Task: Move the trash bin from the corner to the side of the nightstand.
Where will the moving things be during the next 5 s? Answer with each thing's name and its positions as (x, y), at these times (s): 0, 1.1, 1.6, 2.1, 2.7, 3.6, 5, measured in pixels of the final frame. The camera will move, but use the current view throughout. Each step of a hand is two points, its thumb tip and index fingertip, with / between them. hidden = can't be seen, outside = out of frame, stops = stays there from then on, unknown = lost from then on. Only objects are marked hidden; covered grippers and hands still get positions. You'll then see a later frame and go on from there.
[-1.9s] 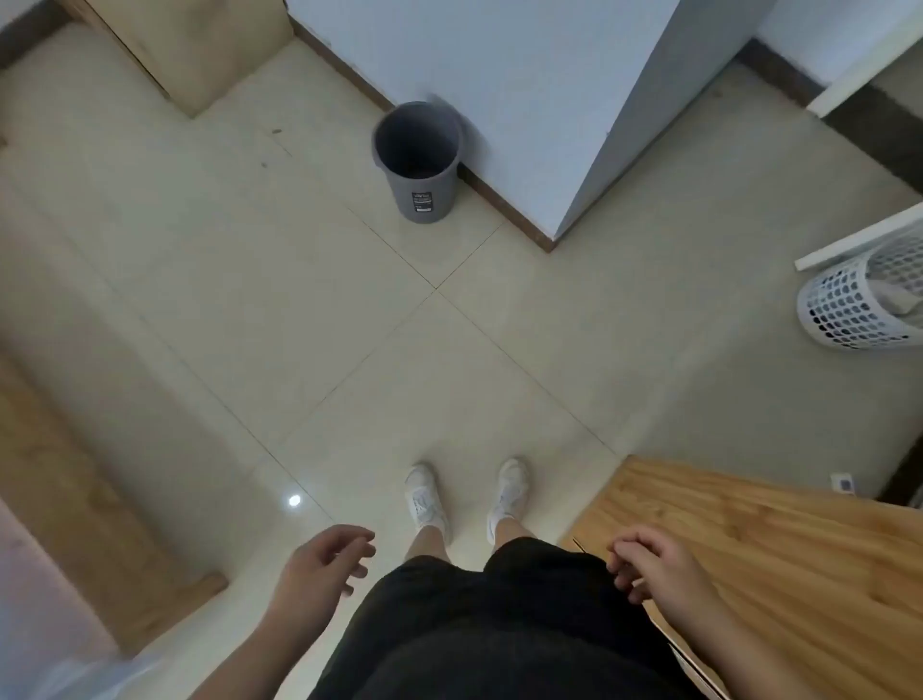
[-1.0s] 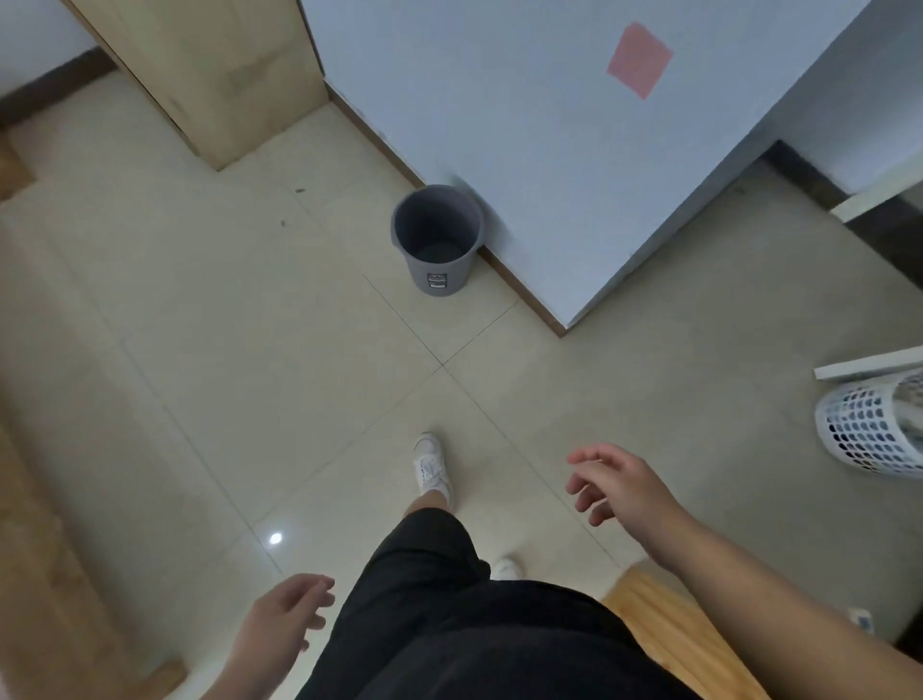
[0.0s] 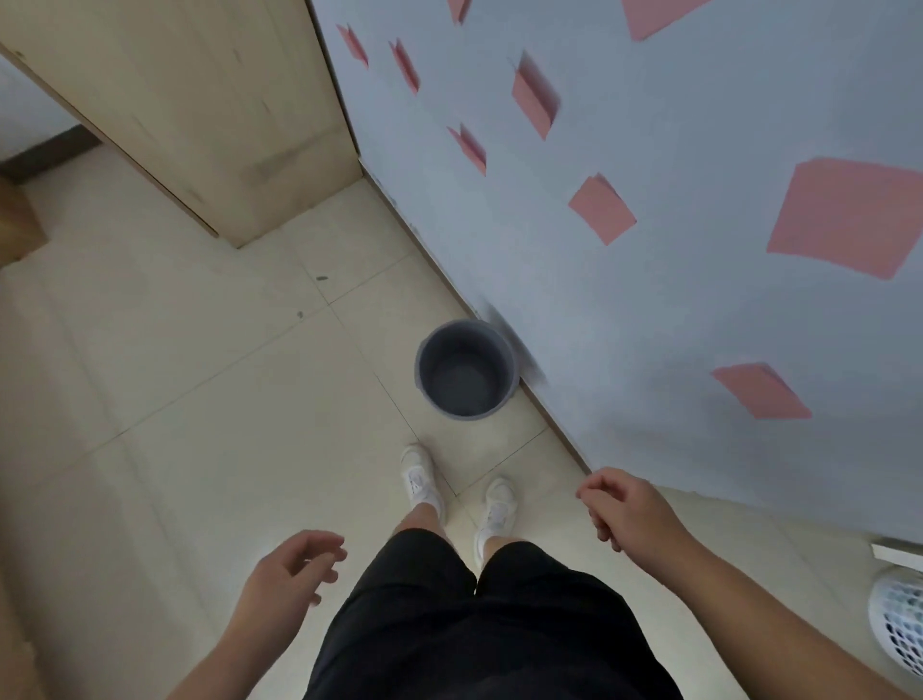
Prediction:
gray plastic trash bin: (467, 369) (466, 369) (406, 355) (283, 438) outside outside outside
left hand: (324, 566)/(341, 551) (417, 373)/(421, 369) (322, 387)/(326, 373) (174, 566)/(181, 537) outside outside outside
right hand: (586, 497)/(579, 508) (506, 387)/(511, 383) (474, 353)/(477, 343) (365, 376)/(359, 368) (20, 490)/(14, 487) outside outside

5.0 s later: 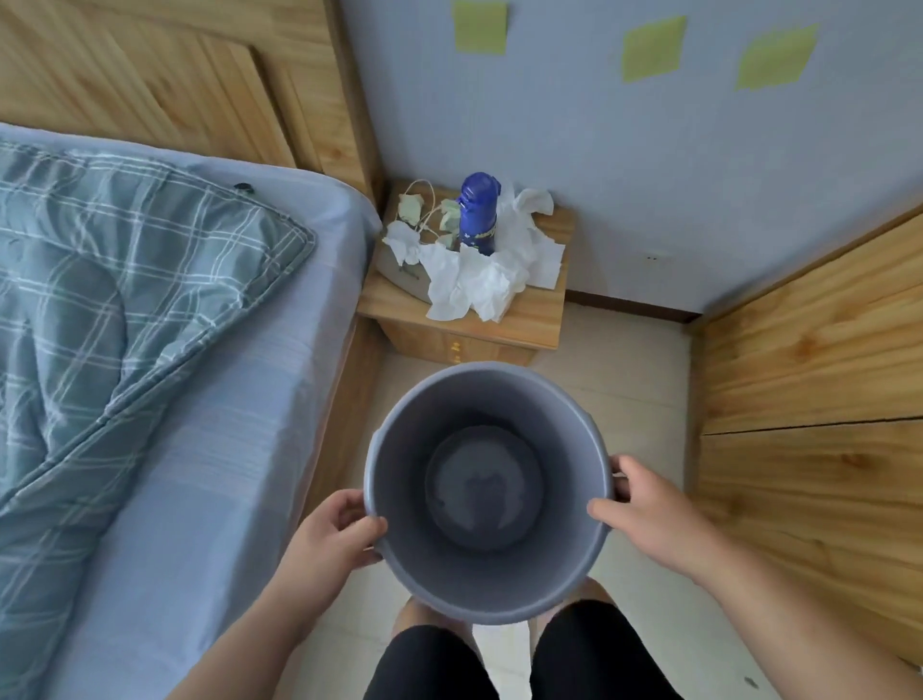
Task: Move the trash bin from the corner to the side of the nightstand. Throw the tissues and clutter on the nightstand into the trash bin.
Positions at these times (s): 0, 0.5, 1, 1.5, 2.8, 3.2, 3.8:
gray plastic trash bin: (489, 492) (451, 431) (455, 419) (451, 411) stops
white tissue sheet: (446, 281) (446, 281) (446, 281) (446, 281) (444, 263) (424, 294) (451, 427)
crumpled white tissue: (490, 284) (490, 284) (490, 284) (490, 284) (489, 270) (512, 240) (472, 393)
left hand: (379, 521)/(384, 506) (392, 462)/(394, 453) (406, 448)/(403, 437) (405, 435)/(406, 432) (452, 278)/(431, 271) (420, 300)/(429, 295) (448, 432)/(449, 425)
right hand: (590, 509)/(587, 483) (511, 436)/(510, 421) (501, 421)/(503, 406) (525, 385)/(518, 381) (518, 261)/(514, 257) (527, 224)/(504, 221) (471, 386)/(461, 389)

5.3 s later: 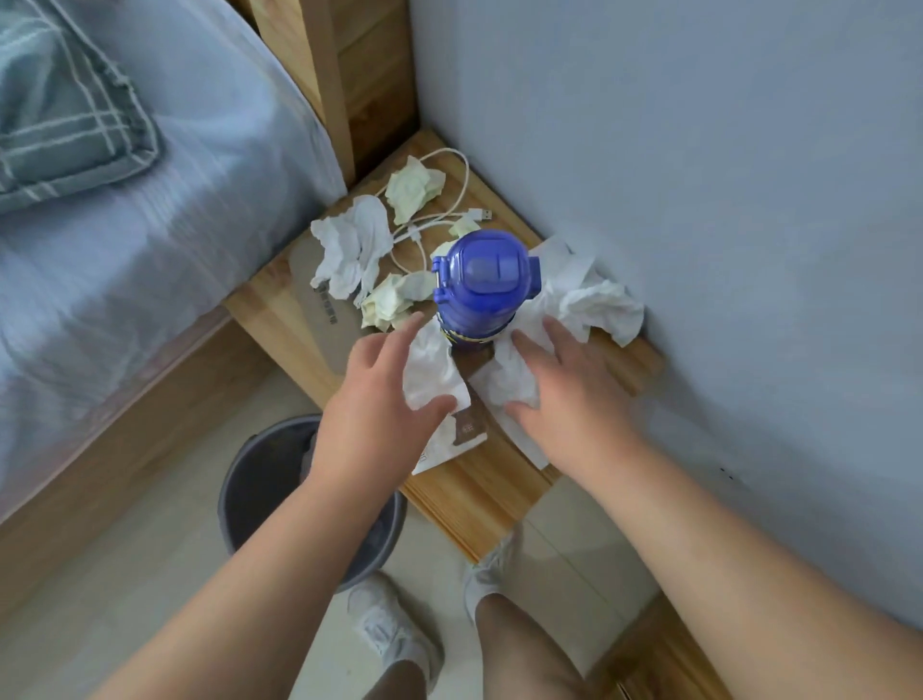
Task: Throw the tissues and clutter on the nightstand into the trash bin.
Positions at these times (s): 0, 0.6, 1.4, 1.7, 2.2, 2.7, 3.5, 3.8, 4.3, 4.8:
small crumpled white tissue: (431, 368) (410, 359) (234, 559) (291, 543) hidden hidden hidden hidden hidden hidden
crumpled white tissue wad: (522, 354) (561, 346) (286, 550) (331, 510) hidden hidden hidden hidden hidden hidden
crumpled pale green paper: (392, 299) (392, 299) (392, 299) (392, 299) (392, 299) (392, 299) (408, 300) (400, 300) (325, 387) (266, 540)
flat folded white tissue: (512, 404) (512, 404) (512, 404) (512, 404) (512, 404) (512, 404) (512, 404) (521, 406) (510, 480) (341, 540)
left hand: (452, 394)/(423, 312) (395, 382)/(406, 371) (216, 576)/(208, 565) (275, 570)/(264, 538) (251, 570)/(250, 549) (334, 440)/(335, 421) (400, 313)/(410, 281) (372, 323)/(383, 290) (267, 436)/(252, 413) (181, 609)/(174, 588)
right hand: (514, 415)/(522, 345) (569, 360)/(563, 354) (303, 533)/(296, 549) (337, 515)/(350, 480) (350, 545)/(338, 523) (503, 483)/(491, 482) (546, 432)/(544, 391) (559, 419)/(550, 409) (524, 484)/(509, 443) (307, 538)/(294, 533)

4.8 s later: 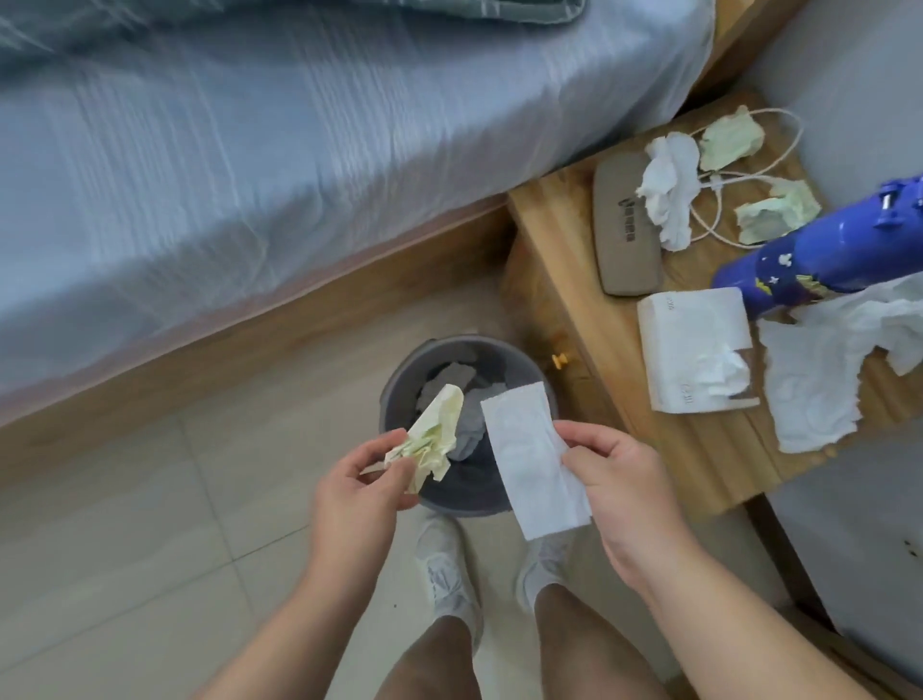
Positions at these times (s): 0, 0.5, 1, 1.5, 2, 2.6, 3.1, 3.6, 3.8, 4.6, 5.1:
crumpled pale green paper: (430, 437) (442, 434) (446, 427) stops
flat folded white tissue: (535, 459) (500, 436) (481, 435) (481, 435) (481, 435) (481, 435) (481, 435) (481, 435) (481, 435) hidden hidden
small white tissue scrap: (659, 185) (659, 185) (659, 185) (659, 185) (659, 185) (685, 161) (629, 279) (396, 426) (397, 441) hidden hidden
large white tissue: (829, 361) (829, 361) (829, 361) (829, 361) (829, 361) (864, 361) (878, 374) (605, 437) (528, 431) (481, 409) (481, 409)
left hand: (403, 459)/(410, 436) (438, 446)/(432, 429) (464, 457)/(476, 445) (715, 320)/(745, 325) (715, 216)/(704, 153) (670, 165)/(677, 154) (610, 292)/(651, 282) (380, 448)/(397, 437) (385, 458)/(399, 447) (456, 436)/(452, 411) (601, 395)/(621, 362)
right hand: (555, 435)/(550, 424) (511, 430)/(506, 415) (583, 446)/(570, 436) outside (803, 381)/(853, 349) (895, 388)/(918, 401) outside (633, 447)/(600, 430) (549, 437)/(525, 450) (519, 421)/(514, 406) (789, 443)/(790, 422)

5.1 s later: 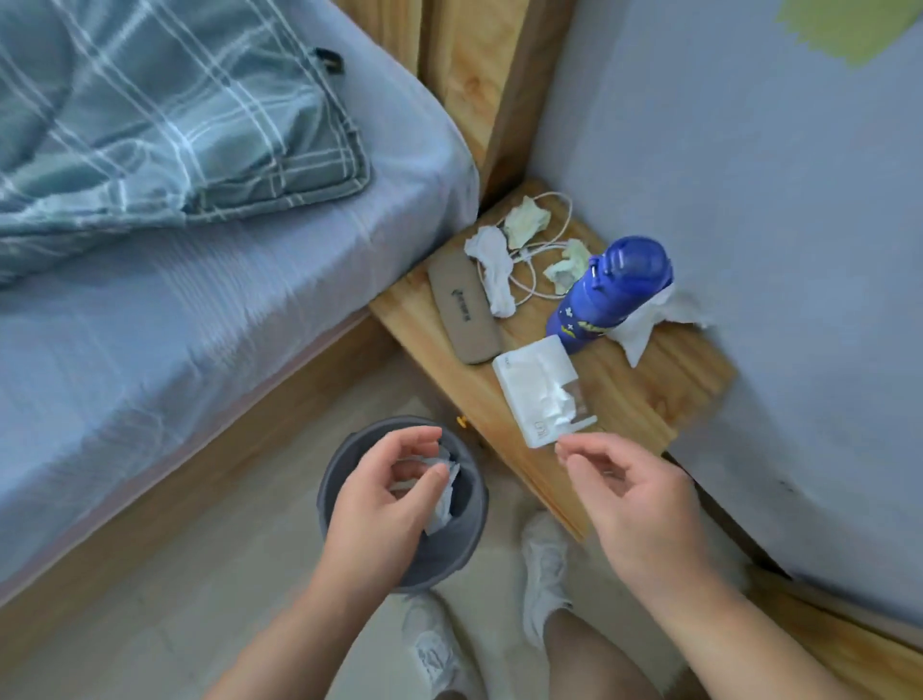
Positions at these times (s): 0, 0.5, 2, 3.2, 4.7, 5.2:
long crumpled white tissue: (493, 267) (493, 267) (513, 295) (385, 534) hidden hidden
folded white tissue: (656, 318) (656, 318) (697, 356) (417, 497) hidden hidden
left hand: (441, 469)/(443, 442) (514, 288)/(516, 268) (499, 294)/(520, 282) (369, 529)/(373, 510) (523, 241)/(530, 223) (534, 242)/(527, 206)
right hand: (573, 464)/(557, 452) (677, 318)/(672, 295) (715, 347)/(712, 342) (412, 506)/(419, 475) (632, 275)/(633, 263) (570, 289)/(566, 252)

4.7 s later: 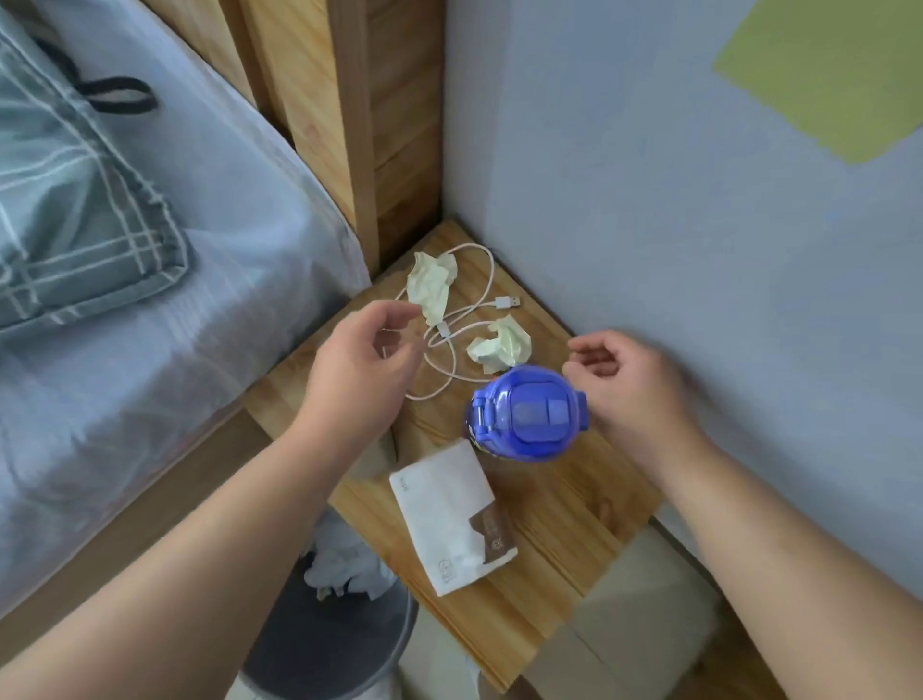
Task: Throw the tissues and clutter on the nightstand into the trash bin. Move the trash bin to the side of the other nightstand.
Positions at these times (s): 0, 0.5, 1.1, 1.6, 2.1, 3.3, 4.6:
gray plastic trash bin: (332, 623) (332, 623) (332, 623) (332, 623) (332, 623) (316, 612) hidden
pale green paper wad: (430, 284) (435, 280) (399, 322) (194, 665) (227, 684) (289, 657) (289, 657)
pale green paper wad: (500, 345) (498, 349) (593, 392) outside (326, 653) (302, 610) (302, 610)
left hand: (417, 331)/(424, 308) (449, 311)/(441, 261) (409, 354)/(393, 312) outside outside/(203, 682) (224, 668)/(215, 618) unknown
right hand: (566, 366)/(564, 353) (493, 372)/(490, 321) (582, 404)/(597, 378) outside (332, 661)/(336, 626) (401, 620)/(387, 603) unknown

